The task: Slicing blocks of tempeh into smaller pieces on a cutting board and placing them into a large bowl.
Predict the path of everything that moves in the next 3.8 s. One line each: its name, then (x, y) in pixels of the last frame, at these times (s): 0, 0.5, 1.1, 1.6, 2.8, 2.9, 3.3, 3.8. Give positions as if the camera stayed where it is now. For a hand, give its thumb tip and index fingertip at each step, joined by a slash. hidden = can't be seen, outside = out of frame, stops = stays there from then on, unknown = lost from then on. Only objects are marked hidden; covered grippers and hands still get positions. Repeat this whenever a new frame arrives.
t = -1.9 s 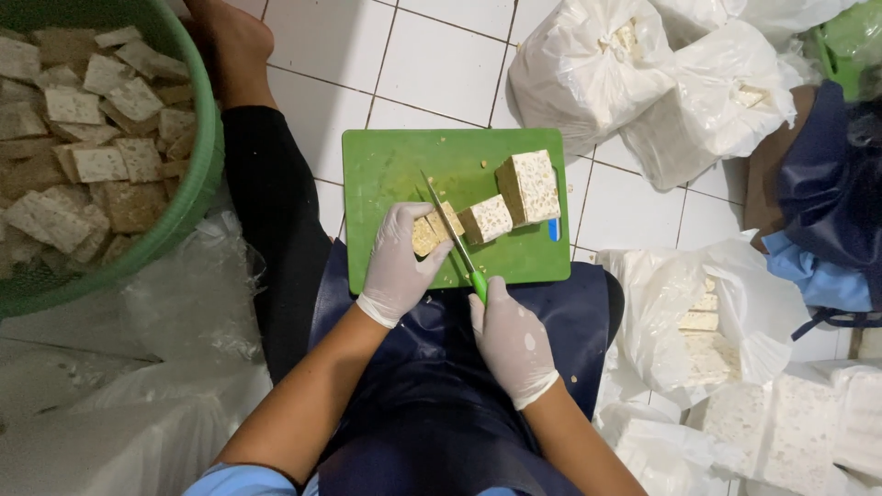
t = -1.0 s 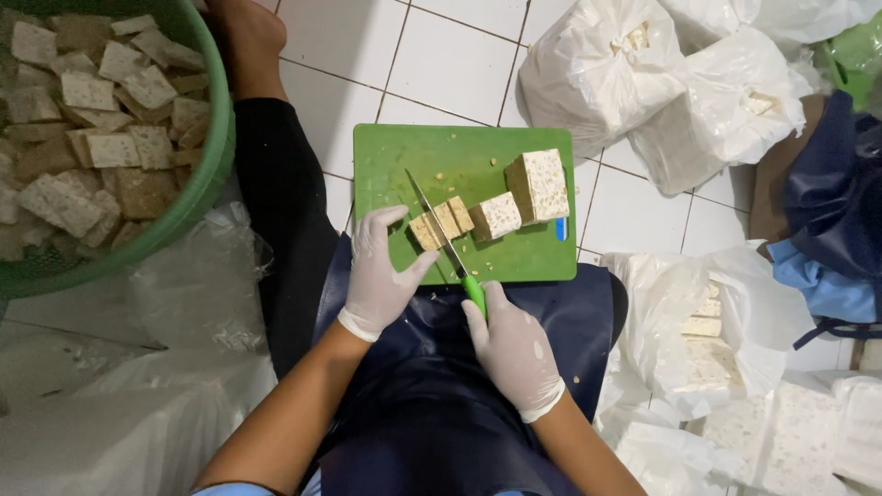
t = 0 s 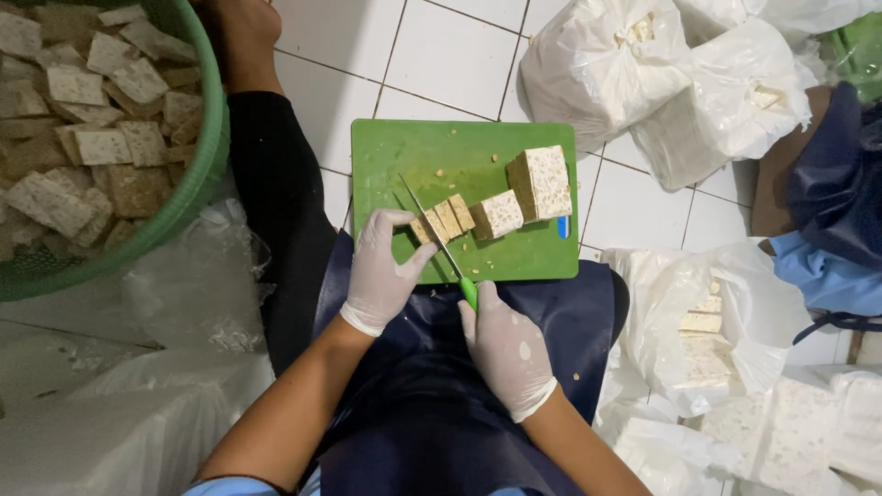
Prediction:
green-handled knife: (444, 247) (449, 250) (518, 251) (536, 247) (495, 249) (490, 244) (484, 241) (472, 235)
small tan tempeh piece: (441, 222) (441, 222) (449, 225) (13, 66) hidden hidden hidden hidden
small white tempeh block: (496, 215) (496, 215) (496, 215) (496, 215) (451, 213) stops
left hand: (439, 249)/(412, 221) (440, 250)/(412, 220) (465, 240)/(453, 195) (75, 30)/outside (465, 240)/(445, 186) (469, 238)/(448, 190) (474, 233)/(450, 195) (471, 231)/(447, 197)
right hand: (466, 305)/(481, 307) (463, 304)/(481, 309) (530, 320)/(522, 312) (544, 317)/(536, 303) (506, 313)/(517, 299) (501, 301)/(511, 299) (494, 299)/(507, 298) (484, 290)/(500, 294)

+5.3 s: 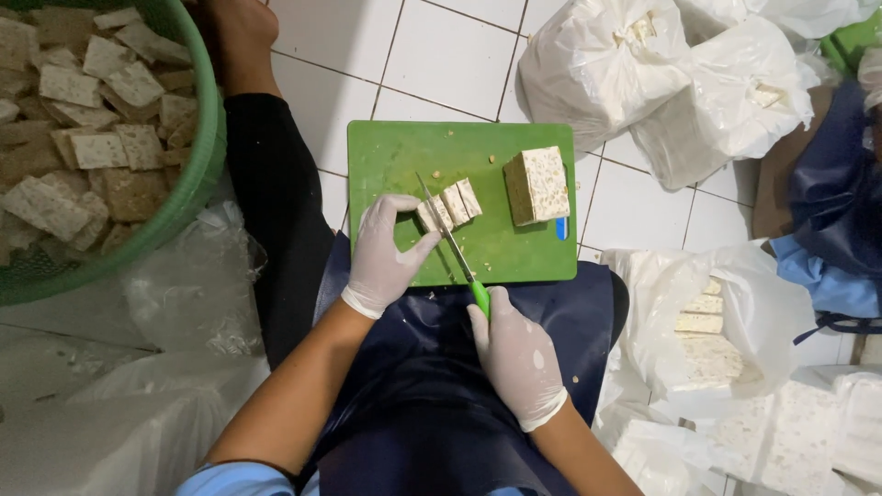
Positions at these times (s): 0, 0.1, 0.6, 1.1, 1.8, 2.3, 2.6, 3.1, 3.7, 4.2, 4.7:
green-handled knife: (455, 248) (453, 246) (440, 224) (520, 253) (558, 241) (593, 270) (560, 260) (559, 236) (538, 232) (537, 234) (518, 229)
small white tempeh block: (448, 208) (448, 207) (452, 206) (454, 214) (62, 92) hidden hidden hidden hidden hidden hidden
large tempeh block: (536, 186) (536, 186) (536, 186) (536, 186) (536, 186) (534, 203) (530, 206) (521, 211) stops
left hand: (433, 237)/(416, 208) (434, 237)/(417, 209) (446, 238)/(420, 212) (476, 243)/(462, 176) (99, 78)/outside (552, 159)/(554, 139) (516, 187)/(521, 171) (512, 220)/(499, 182) (525, 241)/(513, 192) stops
right hand: (475, 313)/(492, 307) (473, 309)/(490, 299) (458, 280)/(476, 281) (532, 323)/(529, 320) (565, 313)/(551, 306) (590, 323)/(573, 329) (552, 316)/(541, 314) (549, 297)/(553, 298) (535, 298)/(542, 300) (534, 299)/(541, 301) (515, 286)/(528, 292)

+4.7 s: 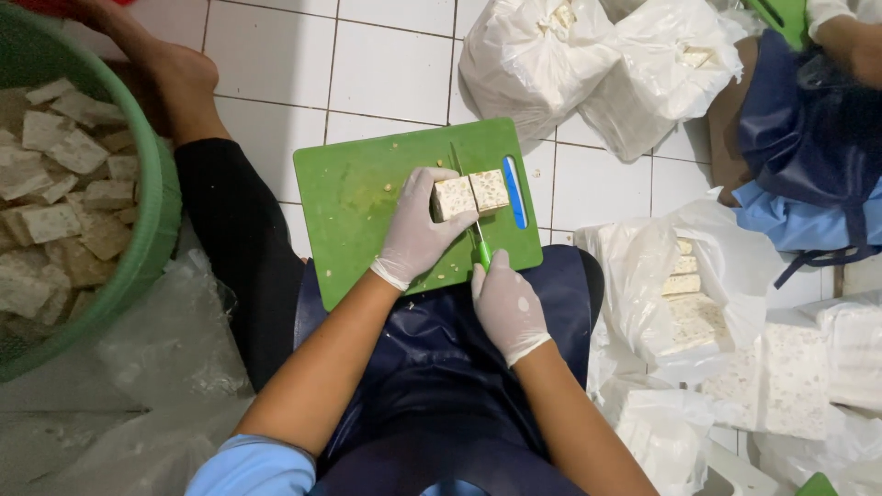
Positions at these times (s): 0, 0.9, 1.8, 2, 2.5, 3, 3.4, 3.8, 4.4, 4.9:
green-handled knife: (473, 214) (445, 214) (426, 222) (430, 226) (416, 231) (403, 233) (416, 238) (501, 235) (502, 236) (553, 219)
large tempeh block: (462, 197) (406, 210) (402, 206) (403, 207) (405, 206) (404, 209) (403, 206) (417, 208) (39, 188) hidden
left hand: (479, 219)/(455, 181) (414, 249)/(396, 178) (417, 219)/(393, 193) (414, 217)/(392, 193) (394, 229)/(373, 207) (397, 230)/(372, 215) (391, 229)/(372, 211) (440, 236)/(421, 168) (67, 170)/outside (473, 210)/(467, 140)
right hand: (480, 268)/(494, 272) (461, 271)/(476, 279) (447, 275)/(464, 277) (450, 275)/(469, 277) (439, 290)/(456, 290) (427, 284)/(445, 284) (444, 294)/(460, 291) (519, 304)/(511, 302) (523, 301)/(518, 293) (556, 288)/(542, 276)

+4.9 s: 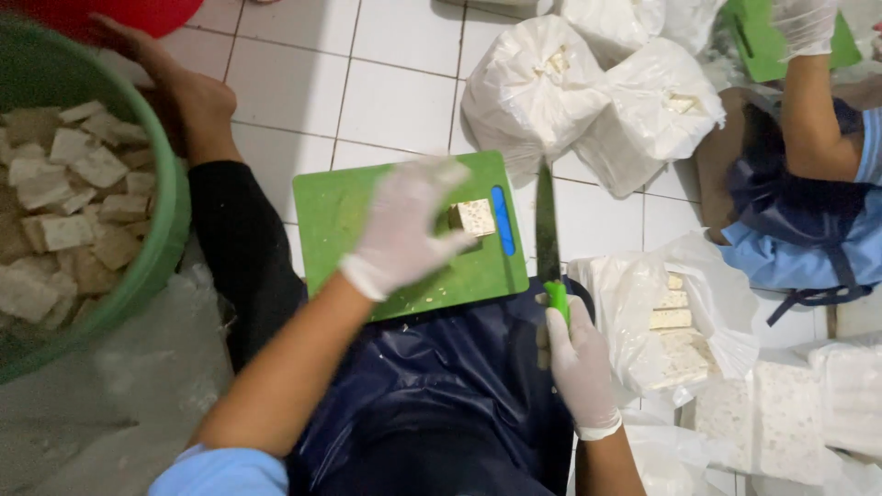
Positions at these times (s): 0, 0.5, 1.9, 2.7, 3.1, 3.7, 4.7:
green-handled knife: (550, 248) (572, 251) (461, 254) (449, 239) (459, 249) (438, 246) (523, 264)
white tempeh half block: (473, 219) (462, 231) (434, 232) (435, 228) (439, 229) (434, 229) (454, 234)
left hand: (473, 238)/(469, 172) (463, 246)/(466, 208) (444, 246)/(430, 220) (447, 242)/(429, 215) (417, 233)/(410, 211) (426, 245)/(405, 230) (463, 255)/(459, 201)
right hand: (553, 315)/(539, 303) (567, 316)/(554, 298) (475, 311)/(490, 315) (460, 287)/(477, 289) (470, 305)/(488, 309) (452, 301)/(471, 294) (534, 327)/(523, 331)

